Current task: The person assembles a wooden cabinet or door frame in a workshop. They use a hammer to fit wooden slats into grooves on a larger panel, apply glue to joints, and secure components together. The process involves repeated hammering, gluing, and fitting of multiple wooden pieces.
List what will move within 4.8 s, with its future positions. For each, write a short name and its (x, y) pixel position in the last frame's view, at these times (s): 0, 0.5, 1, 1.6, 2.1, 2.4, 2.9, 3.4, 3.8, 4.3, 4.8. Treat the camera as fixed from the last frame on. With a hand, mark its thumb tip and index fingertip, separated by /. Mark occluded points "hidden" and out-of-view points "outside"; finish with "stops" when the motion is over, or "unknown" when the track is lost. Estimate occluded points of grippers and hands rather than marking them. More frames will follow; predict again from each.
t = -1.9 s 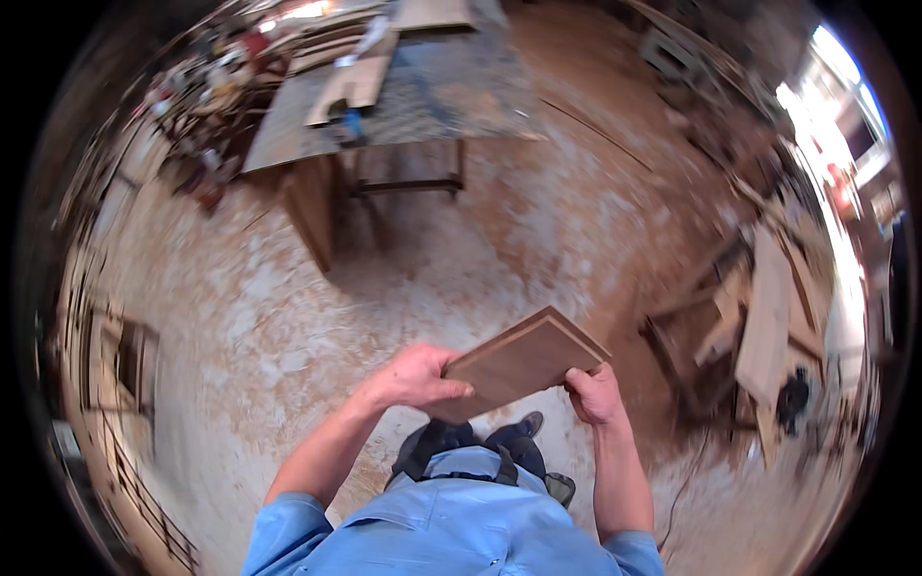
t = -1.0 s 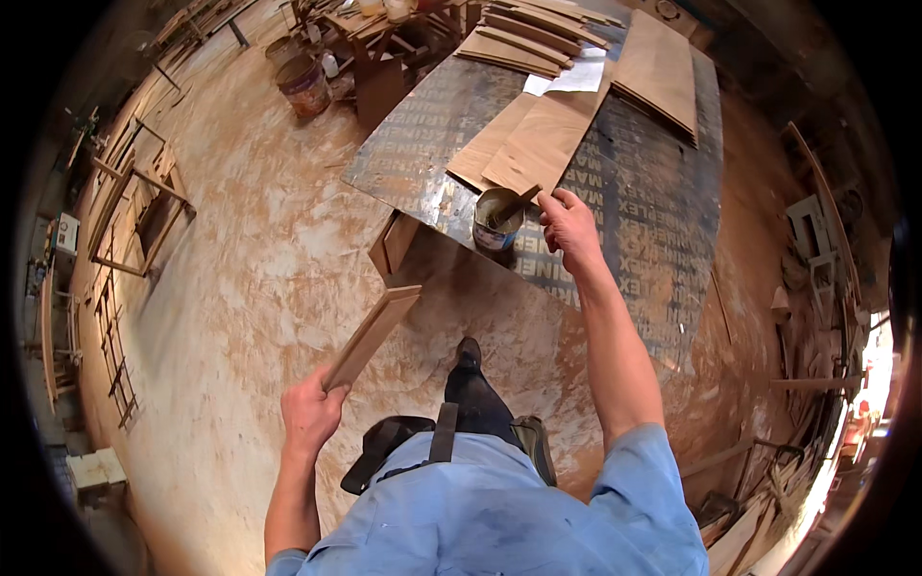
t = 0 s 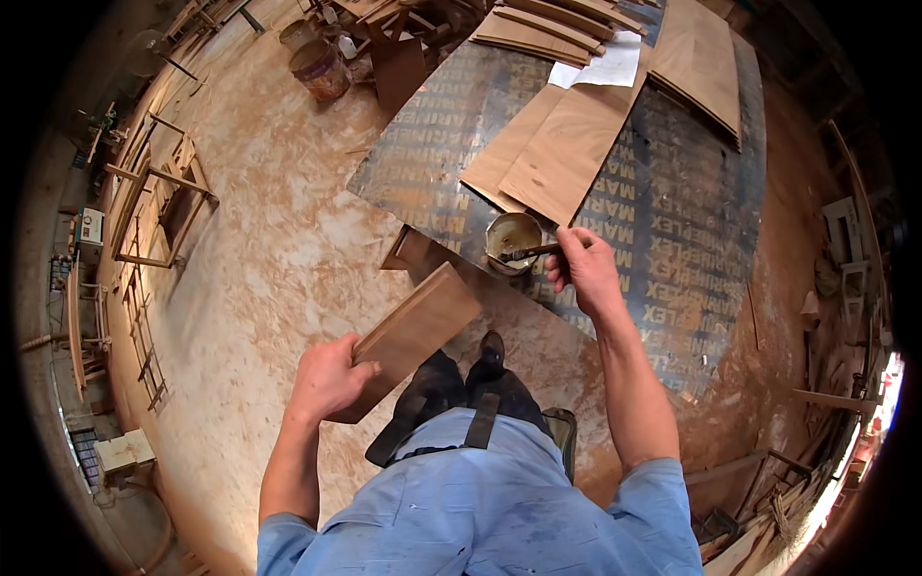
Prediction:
small wooden panel: (406, 337) (402, 343) (389, 342) (386, 335) (367, 326) (361, 321) (361, 317) (362, 314) (376, 313) (351, 310) (349, 311)
dark glue brush: (536, 252) (503, 261) (483, 258) (473, 255) (494, 270) (489, 273) (487, 274) (480, 296) (524, 279) (499, 320) (529, 298)
left hand: (373, 368)/(361, 353) (369, 362)/(355, 348) (357, 362)/(347, 345) (353, 358)/(344, 341) (330, 352)/(329, 334) (330, 350)/(332, 329) (330, 338)/(334, 318) (333, 333)/(337, 313) (331, 347)/(328, 328) (317, 340)/(327, 318) (314, 339)/(323, 321)
right hand: (566, 223)/(561, 241) (537, 237)/(523, 251) (511, 233)/(501, 246) (502, 237)/(491, 247) (522, 255)/(510, 263) (515, 259)/(505, 266) (505, 285)/(500, 273) (498, 309)/(494, 300) (549, 285)/(544, 275) (516, 328)/(515, 313) (543, 307)/(540, 295)

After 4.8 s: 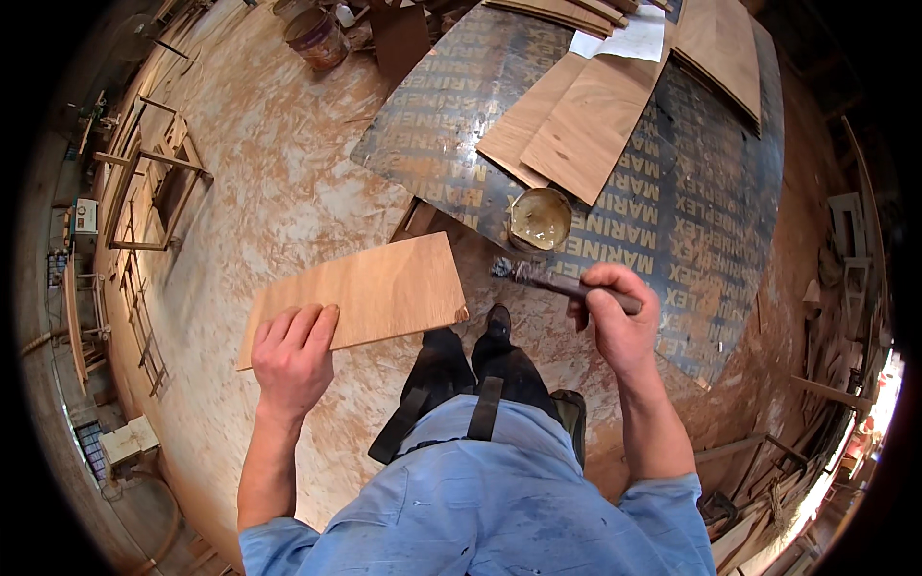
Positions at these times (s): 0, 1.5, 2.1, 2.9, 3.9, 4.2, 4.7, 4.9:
small wooden panel: (360, 298) (250, 313) (254, 343) (256, 340) (240, 323) stops
dark glue brush: (565, 285) (374, 338) (321, 391) (347, 394) (305, 419) (316, 406) (304, 402) (309, 402)
left hand: (322, 330)/(332, 310) (219, 333)/(237, 315) (226, 360)/(247, 340) (231, 352)/(248, 335) (233, 338)/(238, 321) (225, 344)/(225, 326) (213, 340)/(220, 321) unknown
right hand: (579, 295)/(575, 282) (437, 332)/(429, 310) (373, 385)/(366, 364) (397, 374)/(390, 356) (361, 409)/(351, 393) (364, 397)/(361, 380) (364, 390)/(351, 374) (372, 392)/(357, 373)

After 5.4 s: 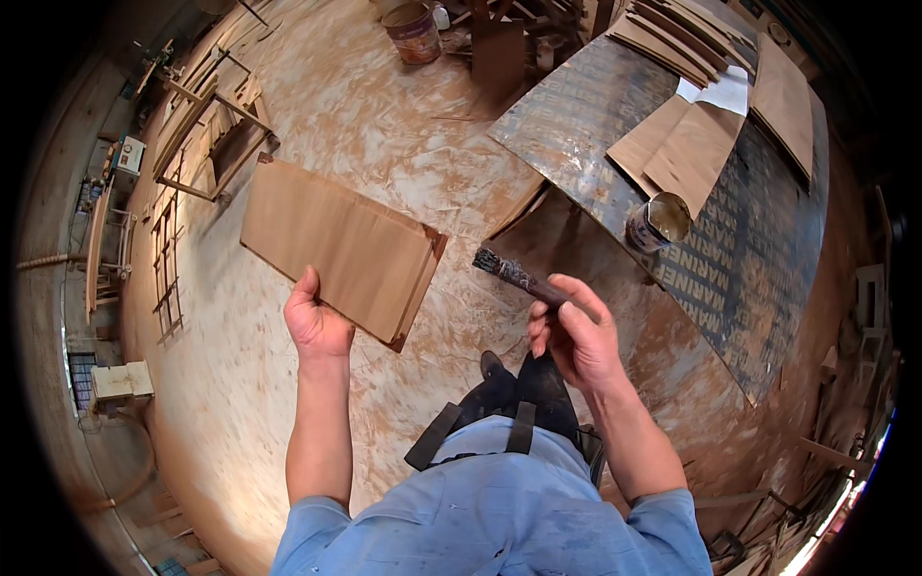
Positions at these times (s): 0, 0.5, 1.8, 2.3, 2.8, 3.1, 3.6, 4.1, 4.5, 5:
small wooden panel: (343, 249) (365, 248) (271, 220) (226, 184) (209, 136) (217, 85) (228, 52) (215, 61) (210, 68) (208, 71)
dark glue brush: (533, 285) (543, 287) (625, 197) hidden hidden hidden hidden hidden hidden hidden
left hand: (308, 266)/(322, 247) (328, 270)/(342, 250) (254, 234)/(261, 225) (207, 192)/(219, 187) (197, 141)/(210, 139) (183, 120)/(194, 115) (181, 111)/(182, 114) (187, 103)/(182, 103) (189, 101)/(186, 98) (190, 99)/(188, 97)
right hand: (558, 307)/(545, 281) (575, 302)/(558, 280) (481, 178)/(484, 165) (291, 154)/(288, 133) (217, 123)/(210, 115) (218, 89)/(219, 86) (226, 58)/(230, 55) (215, 63)/(217, 63) (208, 70)/(211, 70) (207, 72)/(210, 72)

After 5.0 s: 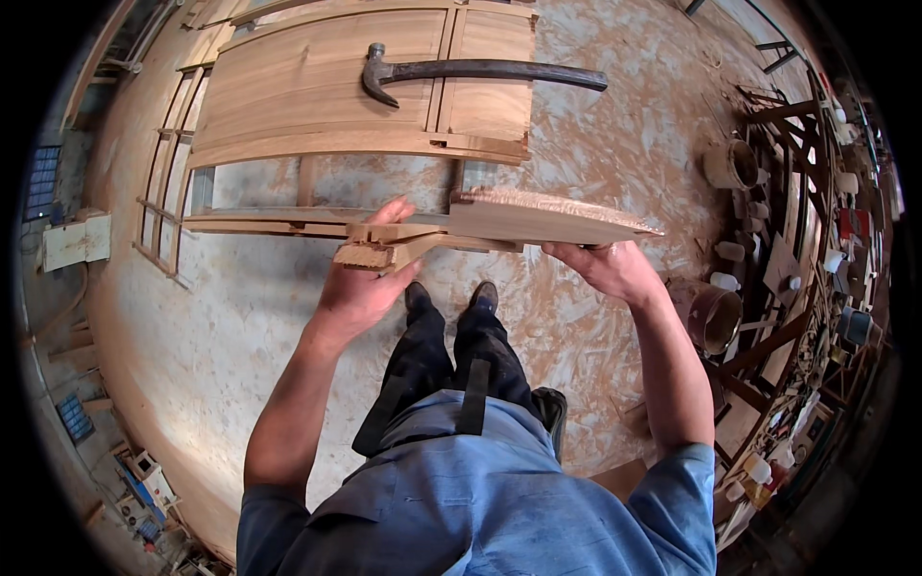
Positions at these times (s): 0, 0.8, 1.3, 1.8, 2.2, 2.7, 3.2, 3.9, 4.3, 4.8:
small wooden panel: (550, 220) (515, 237) (517, 245) (510, 241) (515, 247) (517, 251) (514, 260) (524, 268) (511, 259) (499, 252)
grooved wooden rail with upright post: (392, 239) (377, 239) (381, 244) (380, 238) (387, 246) (389, 249) (392, 257) (407, 270) (401, 283) (396, 301)
left hand: (415, 264)/(402, 203) (412, 261)/(401, 200) (418, 278)/(437, 213) (422, 271)/(441, 217) (427, 278)/(448, 204) (425, 283)/(447, 225) (432, 287)/(446, 236) (429, 290)/(461, 225) (418, 300)/(447, 241) (409, 316)/(444, 258)
right hand: (550, 248)/(549, 225) (526, 254)/(513, 231) (527, 257)/(511, 231) (526, 252)/(510, 224) (524, 261)/(506, 233) (527, 262)/(508, 235) (529, 272)/(506, 240) (532, 277)/(503, 240) (533, 276)/(507, 232) (547, 85)/(542, 60)

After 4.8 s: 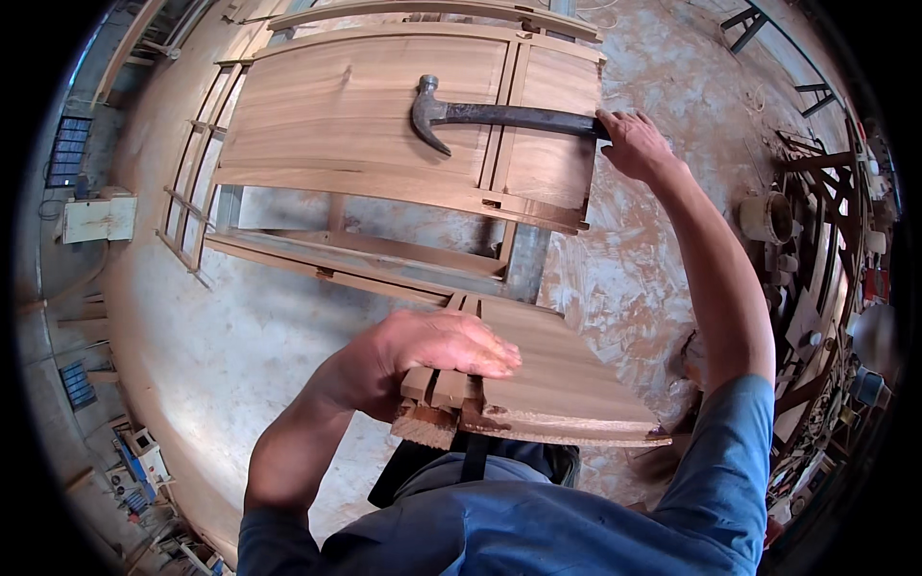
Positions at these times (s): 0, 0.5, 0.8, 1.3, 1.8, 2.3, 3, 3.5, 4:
small wooden panel: (559, 377) (560, 385) (563, 363) (533, 349) (531, 341) (553, 341) (544, 337) (542, 353) (531, 359)
claw hammer: (516, 117) (603, 142) (765, 401) (621, 478) (642, 491) (685, 478) (632, 453) (627, 455) (609, 443)
grooved wooden rail with upright post: (438, 390) (440, 375) (435, 341) (439, 318) (435, 310) (433, 313) (427, 308) (432, 323) (416, 335)
left hand: (459, 432)/(502, 378) (465, 416)/(498, 369) (465, 393)/(498, 340) (472, 370)/(492, 296) (470, 361)/(491, 301) (469, 368)/(484, 308) (463, 361)/(478, 297) (468, 379)/(490, 320) (459, 383)/(484, 339)
right hand: (606, 141)/(603, 112) (674, 266)/(692, 261) (689, 488)/(711, 460) (614, 548)/(660, 517) (604, 556)/(649, 532) (666, 483)/(650, 487) (625, 457)/(610, 470) (624, 458)/(608, 468) (608, 439)/(593, 449)

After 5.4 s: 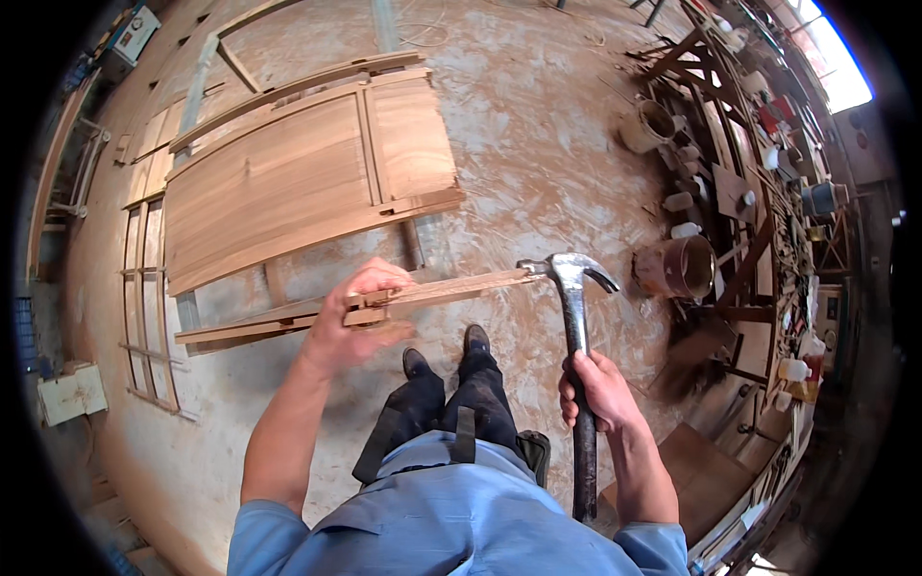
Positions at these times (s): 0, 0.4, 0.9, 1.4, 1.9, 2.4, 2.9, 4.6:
small wooden panel: (458, 289) (480, 278) (504, 269) (452, 279) (482, 270) (488, 263) stops
claw hammer: (578, 348) (662, 331) (467, 338) (486, 320) (649, 326) (603, 351) (592, 351) (355, 161)
grooved wooden rail with upright post: (366, 307) (385, 296) (396, 289) (391, 284) (394, 289) (400, 289) (395, 282) (390, 292)
left hand: (409, 333)/(408, 292) (418, 332)/(417, 292) (414, 329)/(417, 287) (418, 329)/(411, 294) (418, 333)/(413, 286) (420, 324)/(417, 281) (418, 325)/(405, 253) (433, 521)/(452, 523)
right hand: (574, 352)/(569, 369) (624, 405)/(637, 359) (506, 409)/(503, 327) (517, 395)/(525, 318) (634, 358)/(632, 361) (597, 364)/(594, 370) (586, 361)/(584, 366) (403, 178)/(416, 164)

